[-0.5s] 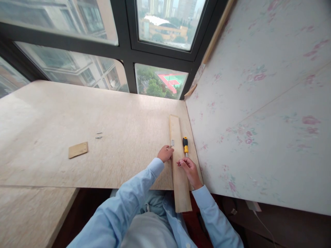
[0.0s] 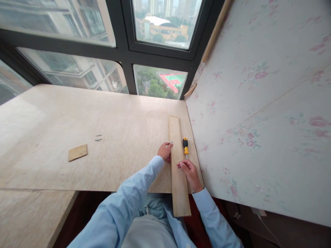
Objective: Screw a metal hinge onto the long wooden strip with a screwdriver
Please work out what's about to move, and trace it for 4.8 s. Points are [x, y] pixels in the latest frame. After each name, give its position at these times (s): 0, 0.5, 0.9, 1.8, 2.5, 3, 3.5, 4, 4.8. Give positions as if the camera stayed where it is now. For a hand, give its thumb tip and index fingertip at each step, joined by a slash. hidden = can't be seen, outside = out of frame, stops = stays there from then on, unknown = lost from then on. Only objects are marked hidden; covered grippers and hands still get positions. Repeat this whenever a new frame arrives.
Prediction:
long wooden strip: [177, 162] [177, 162] [177, 163] [177, 163] [177, 166] [175, 169] [174, 170] stops
small metal hinge: [171, 143] [171, 143] [171, 143] [171, 144] [170, 145] [168, 148] [166, 148] stops
small metal screw: [178, 165] [178, 165] [180, 158] [172, 142] [171, 144] [169, 148] [167, 147] hidden hidden
left hand: [172, 144]/[171, 144] [174, 144]/[172, 148] [173, 145]/[172, 148] [173, 145]/[172, 150] [171, 146]/[171, 152] [170, 150]/[170, 155] [168, 149]/[166, 154] [168, 150]/[165, 154] [166, 148]/[163, 151]
right hand: [181, 162]/[180, 165] [181, 163]/[180, 165] [182, 158]/[181, 159] [172, 141]/[171, 141] [172, 143]/[170, 144] [170, 148]/[169, 148] [169, 147]/[166, 146] [166, 146]/[166, 148] [166, 151]/[171, 144]

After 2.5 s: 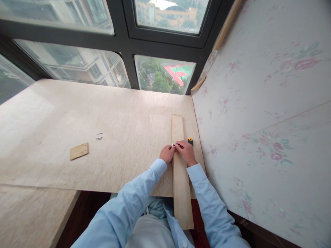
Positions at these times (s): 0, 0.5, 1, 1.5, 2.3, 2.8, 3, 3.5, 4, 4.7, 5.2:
long wooden strip: [180, 167] [178, 172] [177, 173] [176, 174] [175, 175] [176, 173] [176, 173] [176, 173] [176, 172] [175, 169] [173, 171]
small metal hinge: [173, 145] [171, 149] [169, 149] [168, 149] [166, 149] [166, 147] [166, 148] stops
left hand: [174, 147]/[174, 152] [173, 151]/[173, 155] [171, 150]/[169, 155] [171, 151]/[168, 155] [169, 150]/[166, 153] [170, 147]/[166, 151] [170, 148]/[167, 151] [170, 150]/[168, 152] [171, 150]/[168, 154] [171, 152]/[170, 155] [171, 153]/[170, 156]
right hand: [176, 144]/[174, 145] [174, 149]/[172, 149] [172, 148]/[169, 147] [169, 147]/[169, 149] [169, 152]/[174, 145] [169, 151]/[176, 142] [169, 151]/[177, 143] [169, 152]/[176, 143] [170, 153]/[179, 145] [179, 154]/[184, 147] [193, 149]/[197, 145]

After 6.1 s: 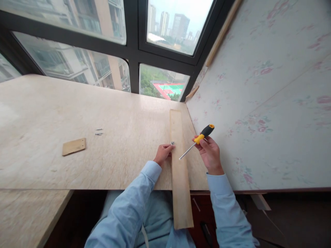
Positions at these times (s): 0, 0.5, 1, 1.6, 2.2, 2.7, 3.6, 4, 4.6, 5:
yellow and black screwdriver: [200, 138] [194, 138] [190, 136] [188, 136] stops
right hand: [201, 140]/[200, 136] [194, 140]/[196, 134] [190, 138]/[190, 133] [182, 136]/[187, 129] [183, 135]/[183, 129] [182, 136]/[188, 134] [187, 138]/[191, 128] [183, 134]/[188, 125] [186, 137]/[190, 125] [185, 135]/[191, 124]

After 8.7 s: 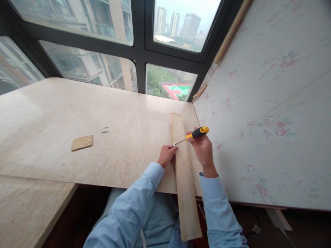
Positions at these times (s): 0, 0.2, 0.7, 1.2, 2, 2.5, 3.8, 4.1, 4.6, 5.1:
yellow and black screwdriver: [191, 136] [192, 136] [192, 136] [193, 136] [195, 138] [195, 138] [194, 152] stops
left hand: [179, 147]/[175, 153] [179, 147]/[175, 153] [178, 147]/[175, 154] [178, 148]/[175, 154] [178, 148]/[175, 153] [178, 148]/[174, 154] [178, 145]/[177, 149] stops
right hand: [189, 137]/[194, 128] [188, 135]/[197, 127] [189, 136]/[198, 125] [193, 137]/[198, 128] [191, 135]/[199, 132] [192, 134]/[198, 131] [183, 149]/[189, 148] stops

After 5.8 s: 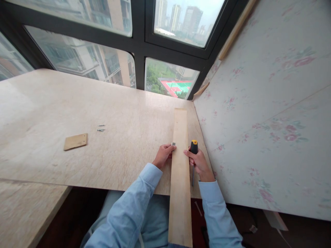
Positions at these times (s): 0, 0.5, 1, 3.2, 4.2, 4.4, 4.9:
long wooden strip: [180, 171] [181, 171] [181, 171] hidden [179, 162] stops
small metal screw: hidden hidden hidden [101, 132] [133, 130] [168, 138] [172, 146]
right hand: [183, 151]/[190, 149] [184, 151]/[190, 150] [184, 151]/[188, 149] [104, 131]/[105, 131] [137, 129]/[137, 129] [170, 137]/[169, 137] [176, 148]/[172, 147]

